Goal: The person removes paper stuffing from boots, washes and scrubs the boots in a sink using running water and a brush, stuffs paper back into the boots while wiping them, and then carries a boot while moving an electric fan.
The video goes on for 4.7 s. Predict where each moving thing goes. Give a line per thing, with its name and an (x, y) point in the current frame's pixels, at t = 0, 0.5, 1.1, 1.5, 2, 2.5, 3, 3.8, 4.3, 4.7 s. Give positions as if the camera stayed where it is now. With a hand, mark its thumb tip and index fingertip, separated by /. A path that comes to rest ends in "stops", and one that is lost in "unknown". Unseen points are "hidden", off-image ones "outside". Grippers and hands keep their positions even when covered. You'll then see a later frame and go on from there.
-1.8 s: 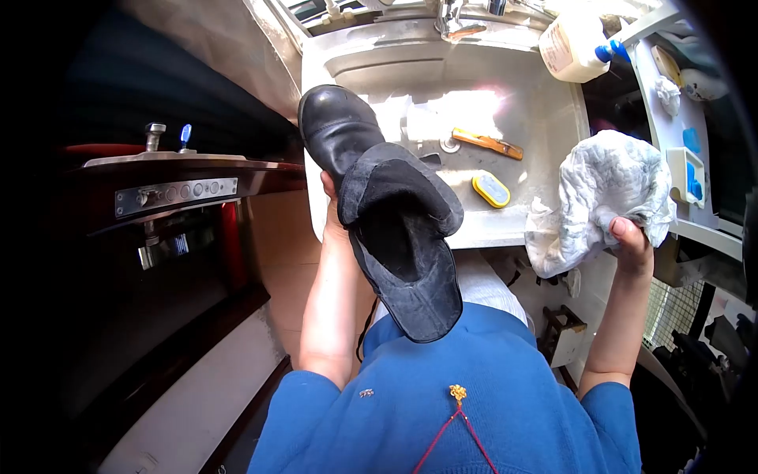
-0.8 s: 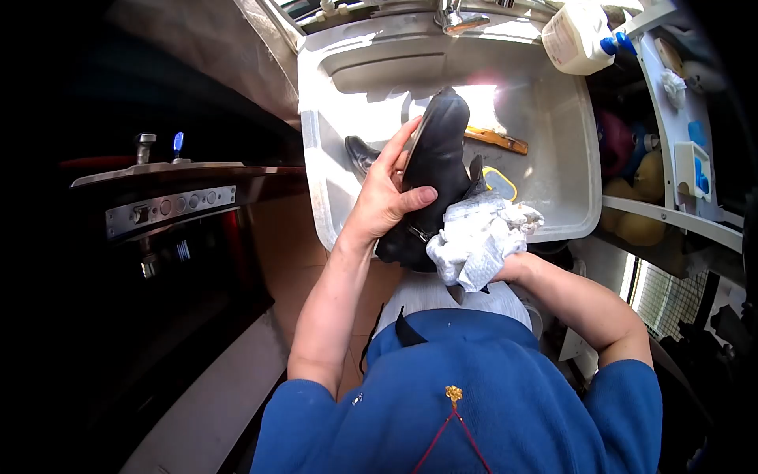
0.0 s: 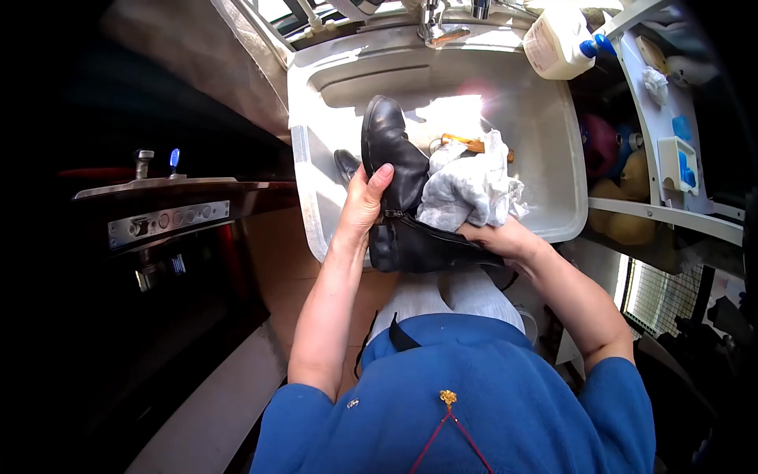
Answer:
black leather ankle boot: (405, 196) (354, 217) (346, 225) (354, 228) (387, 233) (393, 211) (404, 192) (388, 187) (400, 185) (401, 187)
crumpled white cloth: (471, 187) (512, 207) (548, 203) (543, 222) (530, 204) (456, 211) (464, 179) (447, 179) (436, 172) (440, 173)
left hand: (388, 165)/(393, 153) (297, 206)/(341, 176) (293, 227)/(321, 183) (296, 215)/(330, 185) (338, 200)/(378, 193) (365, 172)/(391, 173) (382, 155)/(387, 154) (389, 170)/(345, 152) (347, 180)/(384, 161) (338, 182)/(390, 154)
right hand: (453, 230)/(436, 205) (530, 235)/(498, 189) (557, 213)/(557, 191) (580, 271)/(562, 198) (540, 246)/(539, 185) (447, 287)/(435, 253) (424, 222)/(432, 202) (415, 211)/(430, 218) (448, 185)/(420, 190) (451, 188)/(423, 195)

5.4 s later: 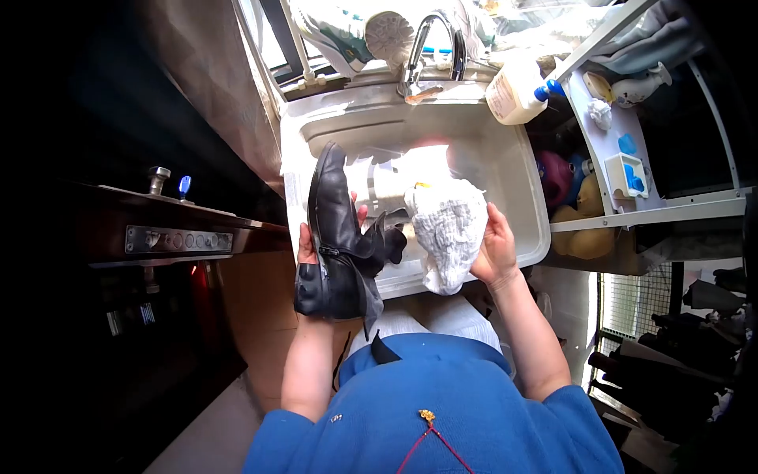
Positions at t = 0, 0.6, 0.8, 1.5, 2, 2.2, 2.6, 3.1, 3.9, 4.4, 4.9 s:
black leather ankle boot: (340, 243) (360, 235) (407, 225) (439, 226) (460, 266) (455, 237) (435, 235) (426, 227) (429, 229) (427, 222) (425, 211)
crumpled white cloth: (448, 231) (432, 194) (438, 187) (502, 178) (442, 168) (446, 150) (446, 168) (458, 154) (450, 165) (468, 184) (520, 157)
left hand: (302, 224)/(340, 195) (344, 217)/(377, 197) (371, 209)/(404, 194) (389, 198)/(411, 179) (393, 184)/(412, 175) (392, 183)/(420, 168) (388, 170)/(404, 162) (401, 162)/(397, 158) (413, 164)/(398, 163) (411, 162)/(411, 160) (401, 158)/(407, 159)
right hand: (490, 207)/(453, 193) (410, 242)/(415, 214) (423, 214)/(428, 214) (483, 203)/(489, 193) (424, 223)/(414, 202) (417, 156)/(427, 167) (417, 167)/(418, 182) (426, 186)/(427, 172) (427, 201)/(428, 176) (466, 178)/(450, 162) (535, 156)/(505, 140)

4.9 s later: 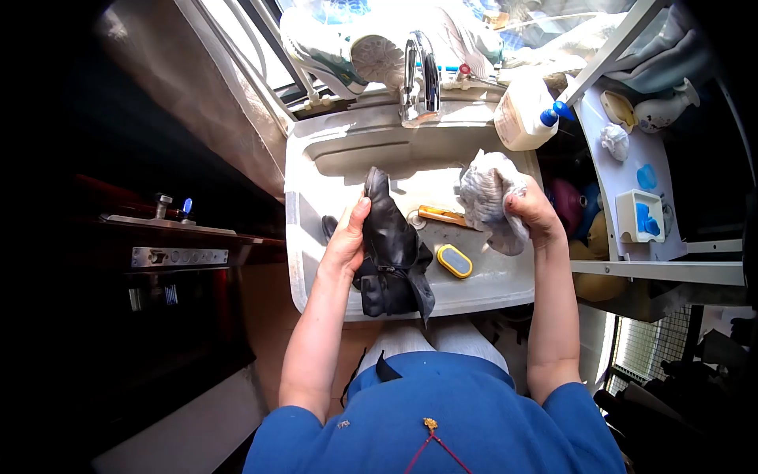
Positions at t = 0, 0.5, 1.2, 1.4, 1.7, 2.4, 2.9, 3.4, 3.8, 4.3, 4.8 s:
black leather ankle boot: (391, 249) (414, 244) (487, 247) (487, 240) (455, 238) (451, 228) (512, 236) (508, 236) (512, 241) (491, 235) (483, 235)
crumpled white cloth: (493, 199) (478, 207) (515, 214) (514, 214) (503, 211) (497, 218) (561, 235) (559, 235) (559, 233) (541, 227) (538, 227)
long wooden brush: (447, 217) (447, 217) (447, 217) (447, 217) (447, 217) (447, 217) (447, 217) (447, 217) (455, 218) (467, 213) (467, 213)
left hand: (364, 197)/(381, 193) (392, 192)/(401, 189) (505, 255)/(503, 192) (503, 250)/(504, 187) (480, 230)/(469, 167) (458, 199)/(433, 157) (406, 189)/(403, 188) (395, 181)/(404, 185) (422, 207)/(408, 194) (368, 165)/(399, 169) (394, 192)/(395, 187)
right hand: (504, 201)/(481, 177) (470, 182)/(475, 195) (504, 181)/(496, 206) (501, 182)/(496, 207) (497, 175)/(487, 198) (450, 237)/(452, 218) (515, 237)/(518, 227) (514, 241)/(517, 228) (517, 248)/(521, 234) (495, 239)/(499, 224) (486, 239)/(491, 223)

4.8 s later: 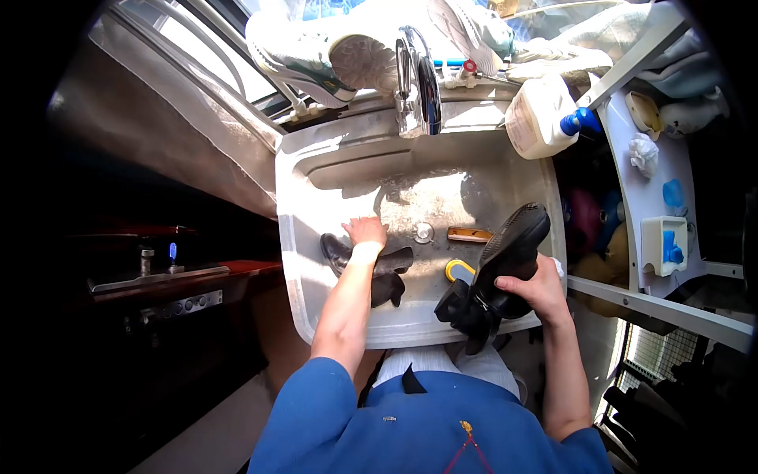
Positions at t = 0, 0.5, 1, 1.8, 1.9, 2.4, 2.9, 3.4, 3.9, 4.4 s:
black leather ankle boot: (494, 276) (496, 281) (497, 266) (455, 279) (455, 277) (451, 271) (487, 250) (470, 226) (463, 232) (453, 230)
crumpled white cloth: (557, 268) (559, 278) (539, 255) (508, 222) (516, 218) (508, 240) (503, 286) (504, 274) (518, 276) (503, 306)
left hand: (395, 211)/(396, 203) (404, 207)/(402, 209) (432, 243)/(452, 237) (445, 267)/(430, 233) (444, 267)/(430, 234) (453, 279)/(426, 217) (462, 291)/(440, 241) (427, 246)/(430, 223) (412, 247)/(430, 240) (404, 251)/(429, 246)
right hand: (498, 284)/(504, 260) (500, 284)/(506, 264) (520, 245)/(513, 243) (495, 262)/(493, 247) (498, 252)/(496, 239) (488, 257)/(491, 244) (534, 240)/(513, 224) (514, 246)/(492, 228) (539, 233)/(522, 238) (509, 277)/(484, 253)

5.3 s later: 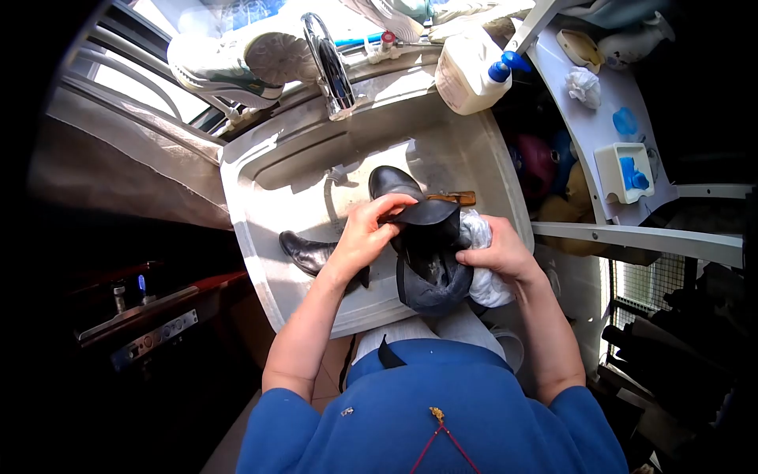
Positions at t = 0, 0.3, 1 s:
black leather ankle boot: (424, 239) (445, 251) (458, 241)
crumpled white cloth: (486, 261) (503, 246) (509, 250)
left hand: (402, 229)/(412, 204) (409, 222)/(418, 209) (429, 243)/(424, 226)
right hand: (462, 255)/(453, 232) (483, 242)/(474, 218) (494, 237)/(481, 211)

